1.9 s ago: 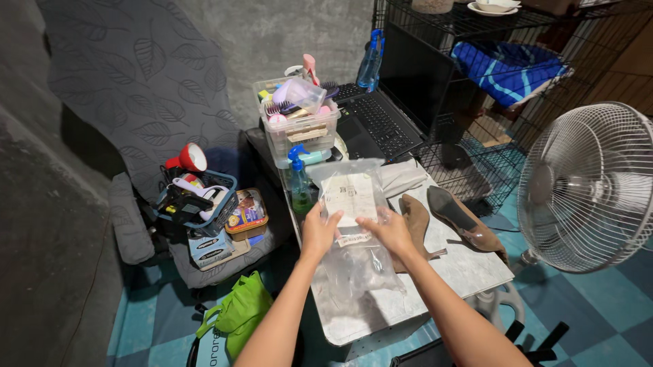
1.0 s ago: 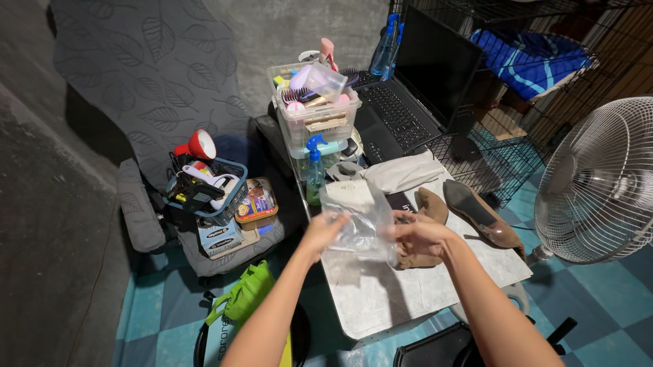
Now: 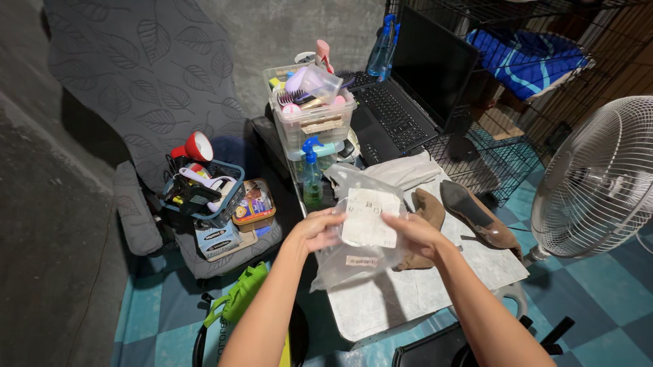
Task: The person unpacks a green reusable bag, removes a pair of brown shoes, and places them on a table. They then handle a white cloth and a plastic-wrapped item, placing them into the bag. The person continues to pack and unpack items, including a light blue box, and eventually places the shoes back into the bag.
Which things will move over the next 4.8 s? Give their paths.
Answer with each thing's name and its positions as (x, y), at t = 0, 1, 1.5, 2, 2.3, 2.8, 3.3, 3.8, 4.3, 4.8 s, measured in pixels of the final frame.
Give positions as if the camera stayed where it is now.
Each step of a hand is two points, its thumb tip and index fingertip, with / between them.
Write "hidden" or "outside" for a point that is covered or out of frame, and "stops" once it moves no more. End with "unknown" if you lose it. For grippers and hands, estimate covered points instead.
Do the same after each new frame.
clear plastic bag with white label: (362, 229) (349, 279) (298, 272) (263, 314) (253, 311) (281, 287) (252, 261) (269, 255) (219, 310) (217, 358)
left hand: (341, 218)/(341, 213) (297, 258)/(304, 251) (279, 279)/(280, 264) (224, 333)/(240, 318) (219, 342)/(232, 320) (275, 346)/(281, 308) (227, 244)/(231, 248) (243, 238)/(258, 241) (195, 284)/(223, 283) (204, 315)/(219, 328)
right hand: (385, 219)/(381, 216) (383, 244)/(378, 246) (334, 270)/(325, 252) (301, 325)/(290, 312) (295, 302)/(282, 305) (285, 277)/(286, 272) (253, 256)/(263, 232) (261, 238)/(274, 239) (219, 296)/(220, 305) (215, 353)/(210, 362)

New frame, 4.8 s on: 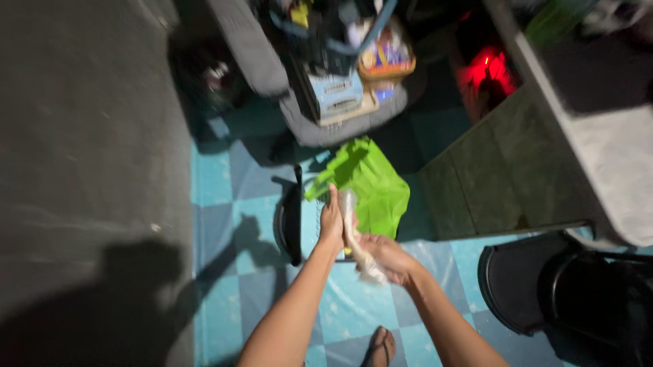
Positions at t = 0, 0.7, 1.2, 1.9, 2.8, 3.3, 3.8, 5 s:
clear plastic bag with white label: (356, 240) (366, 250) (366, 245) (338, 239) hidden hidden hidden hidden
light blue shoebox lid: (314, 216) (330, 207) (322, 195) (318, 194) (327, 199) (329, 199) (332, 205) (329, 210)
left hand: (330, 187)/(349, 205) (327, 239)/(331, 240) (305, 213)/(313, 215) (294, 214)/(311, 219) (309, 225)/(327, 225) (317, 238)/(324, 250) (324, 247)/(327, 255) (322, 231)/(315, 213)
right hand: (358, 236)/(347, 242) (371, 260)/(371, 253) (371, 253)/(373, 250) (341, 234)/(347, 229) (320, 248)/(324, 237) (334, 262)/(335, 251) (357, 237)/(360, 237) (367, 230)/(378, 220)

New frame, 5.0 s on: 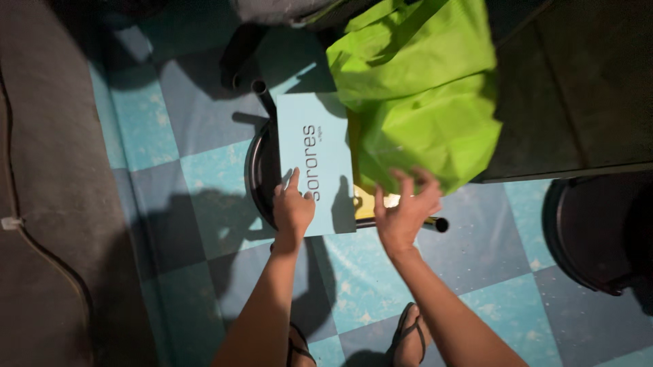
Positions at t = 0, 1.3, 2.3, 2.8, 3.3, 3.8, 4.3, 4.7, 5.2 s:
green reusable bag: (423, 97) (597, 169) hidden hidden outside hidden outside hidden hidden
left hand: (308, 195)/(295, 170) outside unknown
right hand: (378, 190)/(396, 171) outside unknown

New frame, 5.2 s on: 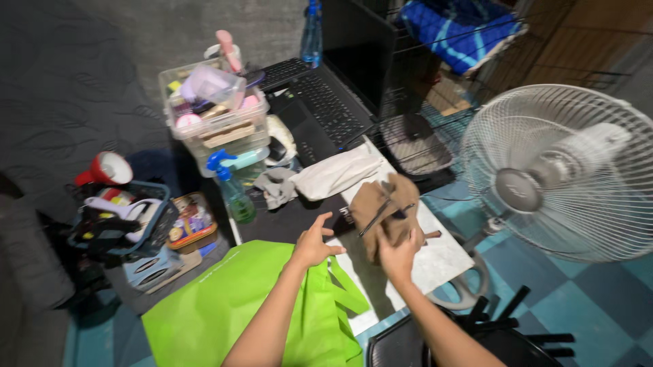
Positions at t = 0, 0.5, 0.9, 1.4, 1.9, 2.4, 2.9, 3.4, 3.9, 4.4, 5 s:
green reusable bag: (250, 311) (273, 278) (294, 280) (314, 288) (273, 265) (316, 222) (289, 221) (346, 221) (357, 219) (346, 238) (366, 255)
brown suede heeled boot: (369, 199) (363, 208) (348, 209) (359, 189) (370, 166) (405, 126) (371, 195) hidden hidden hidden (409, 228)
brown suede heeled boot: (390, 216) (403, 247) (417, 225) (415, 210) (443, 171) (494, 149) (459, 180) (461, 172) (397, 180) (383, 198) (410, 169)
left hand: (345, 252)/(331, 213) (386, 254)/(380, 233) (394, 225)/(397, 215) (389, 225)/(367, 190) (303, 192)/(304, 179) (284, 146)/(276, 141) (300, 139)/(288, 138) (371, 157)/(369, 159) (350, 146)/(352, 139) (327, 173)/(326, 178) (339, 248)/(326, 222)
right hand: (379, 231)/(392, 222) (419, 229)/(413, 224) (414, 240)/(427, 227) (415, 224)/(420, 214) (468, 169)/(474, 163) (532, 150)/(552, 136) (492, 184)/(491, 158) (483, 162)/(487, 159) (417, 195)/(415, 184) (400, 208)/(392, 193) (428, 168)/(428, 160)

